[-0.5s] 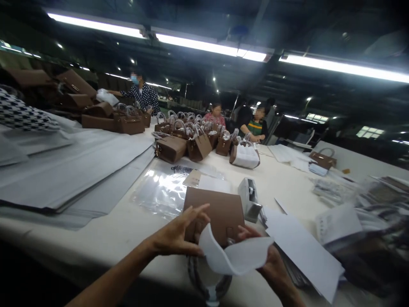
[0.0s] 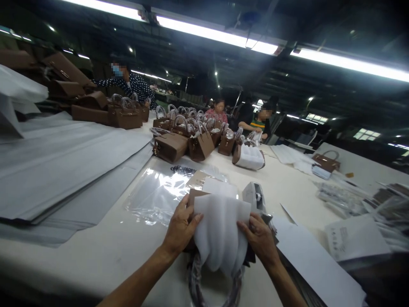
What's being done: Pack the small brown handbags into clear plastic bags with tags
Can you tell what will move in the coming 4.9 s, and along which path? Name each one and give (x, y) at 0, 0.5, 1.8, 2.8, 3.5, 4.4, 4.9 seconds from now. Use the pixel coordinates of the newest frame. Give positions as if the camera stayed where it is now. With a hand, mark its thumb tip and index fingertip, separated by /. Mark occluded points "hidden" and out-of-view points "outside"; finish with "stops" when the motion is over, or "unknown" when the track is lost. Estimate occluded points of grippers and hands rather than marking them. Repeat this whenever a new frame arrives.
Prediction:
white foam wrapping sheet: (220, 230) (224, 218) (223, 212) (232, 220) (242, 215) (241, 217) (243, 213)
left hand: (200, 214)/(200, 213) (196, 221)/(191, 225) (233, 217)/(235, 214) (226, 206)/(232, 202) (233, 215)/(234, 217) (244, 212)/(242, 214) (243, 221)/(246, 220)
right hand: (240, 222)/(240, 224) (240, 236)/(243, 237) (238, 191)/(238, 193) (242, 221)/(238, 216) (227, 231)/(228, 215) (228, 230)/(225, 216) (246, 236)/(239, 226)

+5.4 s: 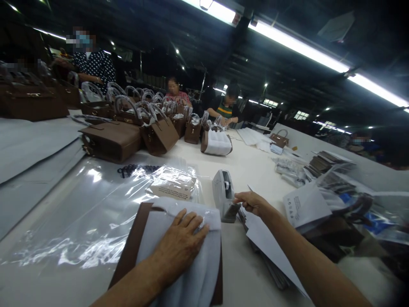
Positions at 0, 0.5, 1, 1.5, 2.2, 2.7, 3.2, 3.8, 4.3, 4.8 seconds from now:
small brown handbag: (171, 258) (171, 257) (171, 265) (173, 263) (173, 263) (171, 275) (161, 270) (160, 260) (168, 267) (166, 267)
white foam wrapping sheet: (181, 256) (180, 261) (180, 268) (181, 269) (182, 269) (184, 275) (172, 269) (172, 257) (179, 265) (178, 266)
piece of clear tape: hidden (225, 223) (207, 229) (209, 231) (207, 240) hidden hidden (211, 227) stops
left hand: (201, 238)/(210, 228) (199, 242)/(206, 232) (196, 247)/(205, 217) (201, 233)/(204, 226) (210, 235)/(205, 225) (178, 258)/(179, 241) (151, 223)/(146, 225) (141, 218)/(145, 214) (151, 222)/(158, 217) (152, 224)/(156, 219)
right hand: (236, 191)/(236, 196) (230, 220)/(235, 226) (202, 222)/(208, 232) (201, 233)/(206, 228) (220, 265)/(209, 251) (151, 216)/(153, 202) (168, 200)/(166, 202) (152, 241)/(147, 226) (227, 189)/(226, 191) unknown

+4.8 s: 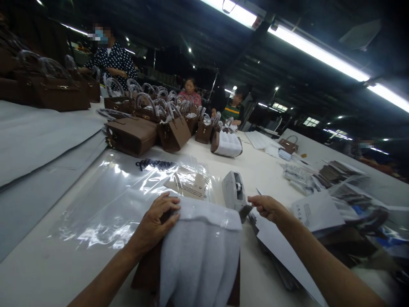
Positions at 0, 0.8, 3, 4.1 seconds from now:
small brown handbag: (190, 254) (185, 261) (199, 267) (177, 281)
white foam wrapping sheet: (201, 254) (197, 256) (207, 267) (186, 277)
piece of clear tape: (225, 223) hidden (231, 227) (209, 234)
piece of clear tape: hidden (183, 214) (190, 220) (164, 226)
white paper card: (284, 249) (284, 249) (284, 249) (262, 206)
left hand: (177, 215)/(179, 211) (175, 218)/(183, 202) (177, 254)/(171, 213) (132, 259)/(137, 230)

